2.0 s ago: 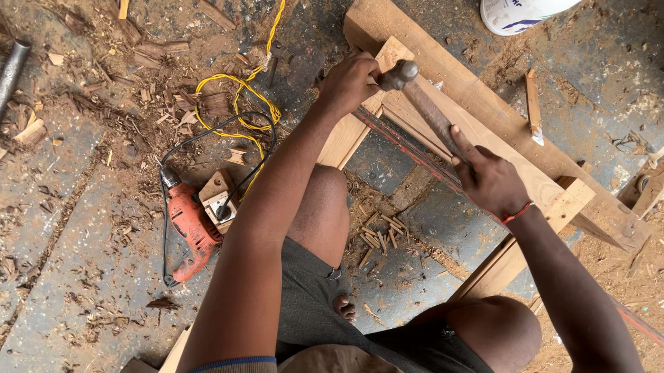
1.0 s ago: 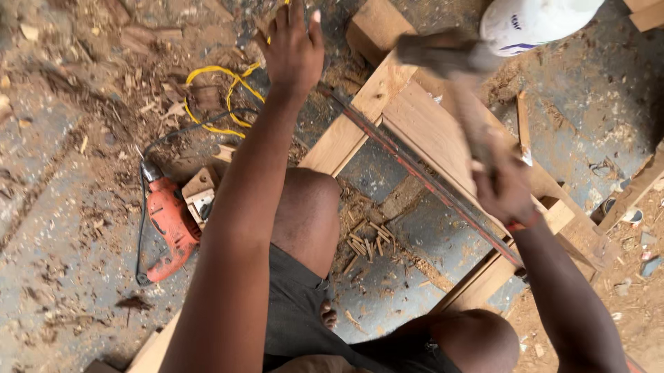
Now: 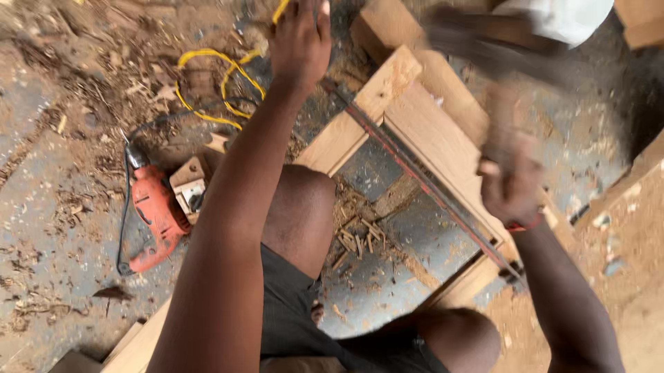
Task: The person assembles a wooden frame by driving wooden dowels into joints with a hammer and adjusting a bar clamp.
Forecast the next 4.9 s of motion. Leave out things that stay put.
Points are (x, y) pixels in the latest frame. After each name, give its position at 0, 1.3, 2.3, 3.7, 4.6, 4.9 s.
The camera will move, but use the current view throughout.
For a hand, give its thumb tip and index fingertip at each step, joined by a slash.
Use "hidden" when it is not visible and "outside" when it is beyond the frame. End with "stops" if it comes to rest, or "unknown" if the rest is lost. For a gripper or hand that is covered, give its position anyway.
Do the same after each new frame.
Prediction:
ball-peen hammer with wooden handle: (502, 109) (489, 202) (482, 271) (484, 277) stops
left hand: (322, 10)/outside (415, 127)/(411, 120) (357, 234)/(359, 222) (345, 212)/(343, 212) (345, 209)/(341, 205) (349, 209)/(345, 206)
right hand: (471, 156)/(474, 129) (487, 215)/(488, 195) (491, 237)/(487, 224) (486, 238)/(475, 249) stops

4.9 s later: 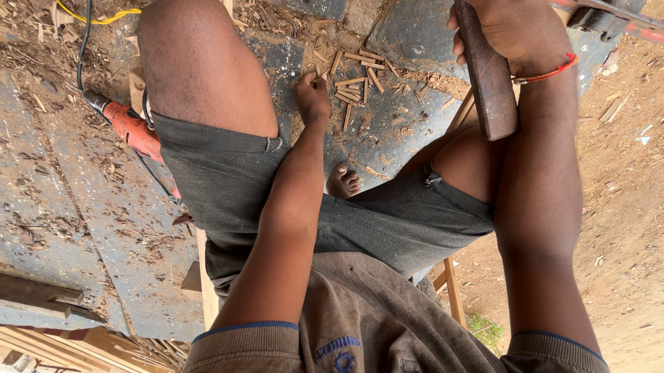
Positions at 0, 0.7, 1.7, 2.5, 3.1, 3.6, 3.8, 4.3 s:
ball-peen hammer with wooden handle: (486, 64) (491, 60) (490, 63) (488, 31) (485, 13) (483, 1) stops
small wooden dowel: hidden hidden (359, 43) (419, 40) (426, 30) (437, 21) (434, 14) outside
small wooden dowel: (317, 72) hidden hidden (379, 38) (380, 36) (383, 29) (385, 26) (385, 11)
left hand: (323, 76)/(320, 75) (353, 60)/(355, 50) (383, 49)/(381, 48) (410, 39)/(429, 24) (417, 27)/(429, 16) (430, 29)/(440, 4) (430, 24)/(438, 3) outside
right hand: outside/(457, 15) outside/(462, 16) outside/(462, 7) outside outside (477, 0)/(474, 3) stops

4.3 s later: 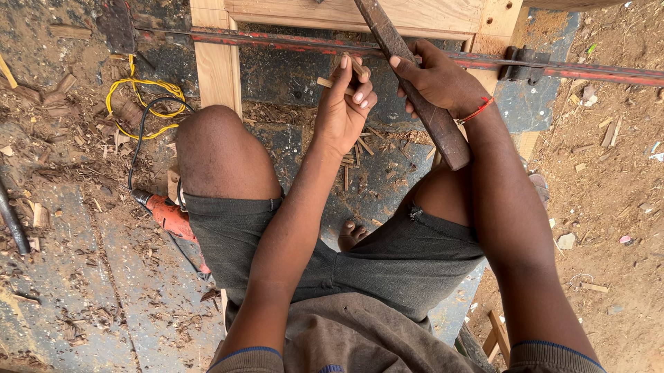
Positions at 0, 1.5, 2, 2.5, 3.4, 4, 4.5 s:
ball-peen hammer with wooden handle: (400, 60) (541, 32) (542, 29) (544, 29) outside (574, 85) (571, 78)
small wooden dowel: (357, 67) outside outside outside (521, 10) (515, 15) (507, 21)
small wooden dowel: (326, 83) outside outside outside outside (483, 20) (483, 16)
left hand: (341, 61)/(356, 68) outside outside outside (501, 13)/outside (495, 23)/(494, 13) (493, 24)/(488, 13)
right hand: (392, 60)/(397, 59) (526, 41)/(517, 51) (526, 36)/(520, 47) (529, 38)/(521, 46) (614, 176)/(636, 167) (550, 147)/(592, 112) (549, 138)/(585, 103)

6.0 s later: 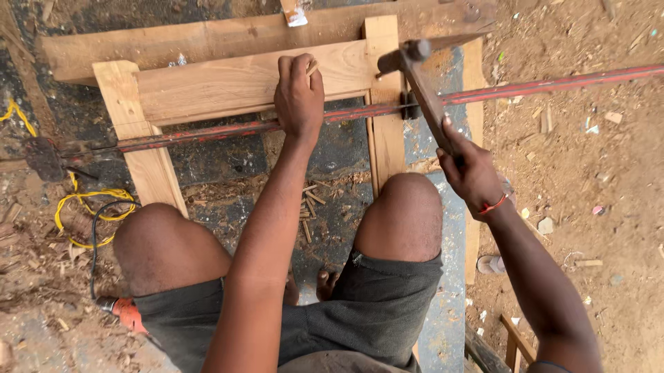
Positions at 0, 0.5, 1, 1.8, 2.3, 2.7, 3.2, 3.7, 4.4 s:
ball-peen hammer with wooden handle: (427, 104) (414, 108) (426, 101) (465, 131) (436, 113) (517, 117) (425, 114) (433, 98) (435, 94)
small wooden dowel: (312, 69) (312, 69) (316, 68) (314, 72) (315, 71) (314, 66) (312, 72) (327, 57) (344, 39)
left hand: (314, 68)/(309, 60) (315, 67)/(308, 59) (314, 66)/(308, 59) (315, 71)/(310, 64) (314, 70)/(310, 64) (315, 71)/(310, 64) (313, 69)/(309, 64) (367, 87)/(349, 68) (345, 39)/(334, 30)
right hand: (446, 152)/(448, 127) (435, 155)/(438, 125) (444, 149)/(451, 122) (453, 167)/(458, 153) (454, 158)/(458, 137) (471, 162)/(490, 137) (451, 152)/(447, 123) (441, 132)/(444, 92) (442, 130)/(449, 92)

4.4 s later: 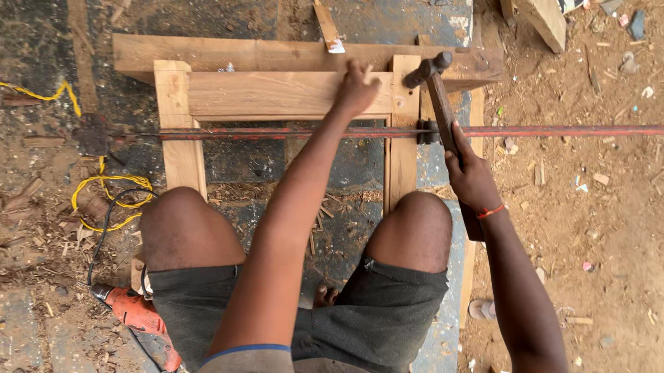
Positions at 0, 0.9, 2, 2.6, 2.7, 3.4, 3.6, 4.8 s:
ball-peen hammer with wooden handle: (445, 122) (446, 121) (490, 150) (495, 166) (494, 166) (458, 128) (507, 118) (455, 126)
small wooden dowel: (367, 72) (320, 46) (387, 60) (411, 77) (411, 78) (413, 81) (416, 79) (413, 88)
left hand: (368, 71)/(359, 63) (319, 42)/(311, 41) (384, 60)/(381, 37) (410, 80)/(413, 68) (411, 78)/(416, 67) (413, 86)/(416, 77) (413, 86)/(415, 79) (353, 98)/(345, 86)
right hand: (449, 154)/(457, 122) (447, 155)/(456, 124) (479, 187)/(502, 158) (485, 208)/(510, 180) (485, 208)/(509, 180) (465, 173)/(477, 143) (490, 171)/(512, 143) (463, 165)/(475, 136)

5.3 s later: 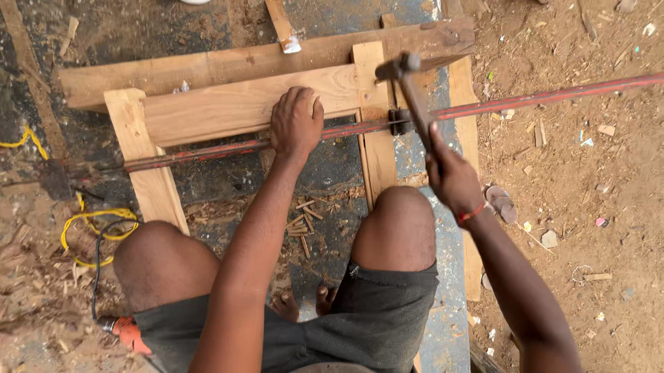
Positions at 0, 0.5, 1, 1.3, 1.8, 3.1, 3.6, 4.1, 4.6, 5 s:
ball-peen hammer with wooden handle: (417, 114) (419, 118) (416, 136) (362, 154) (364, 146) (359, 160) (353, 158) (351, 156) (349, 163) (348, 161)
left hand: (319, 104)/(309, 96) (318, 101)/(309, 91) (307, 100)/(305, 95) (291, 93)/(290, 80) (265, 151)/(267, 145) (241, 143)/(245, 139) outside outside (130, 170)/(155, 130) (253, 147)/(229, 124)
right hand: (437, 157)/(443, 123) (436, 156)/(445, 123) (402, 190)/(405, 166) (359, 173)/(359, 163) (359, 156)/(359, 151) (362, 144)/(349, 158) (361, 137)/(343, 157) (354, 140)/(343, 145) (347, 150)/(342, 147) (345, 151)/(336, 155)

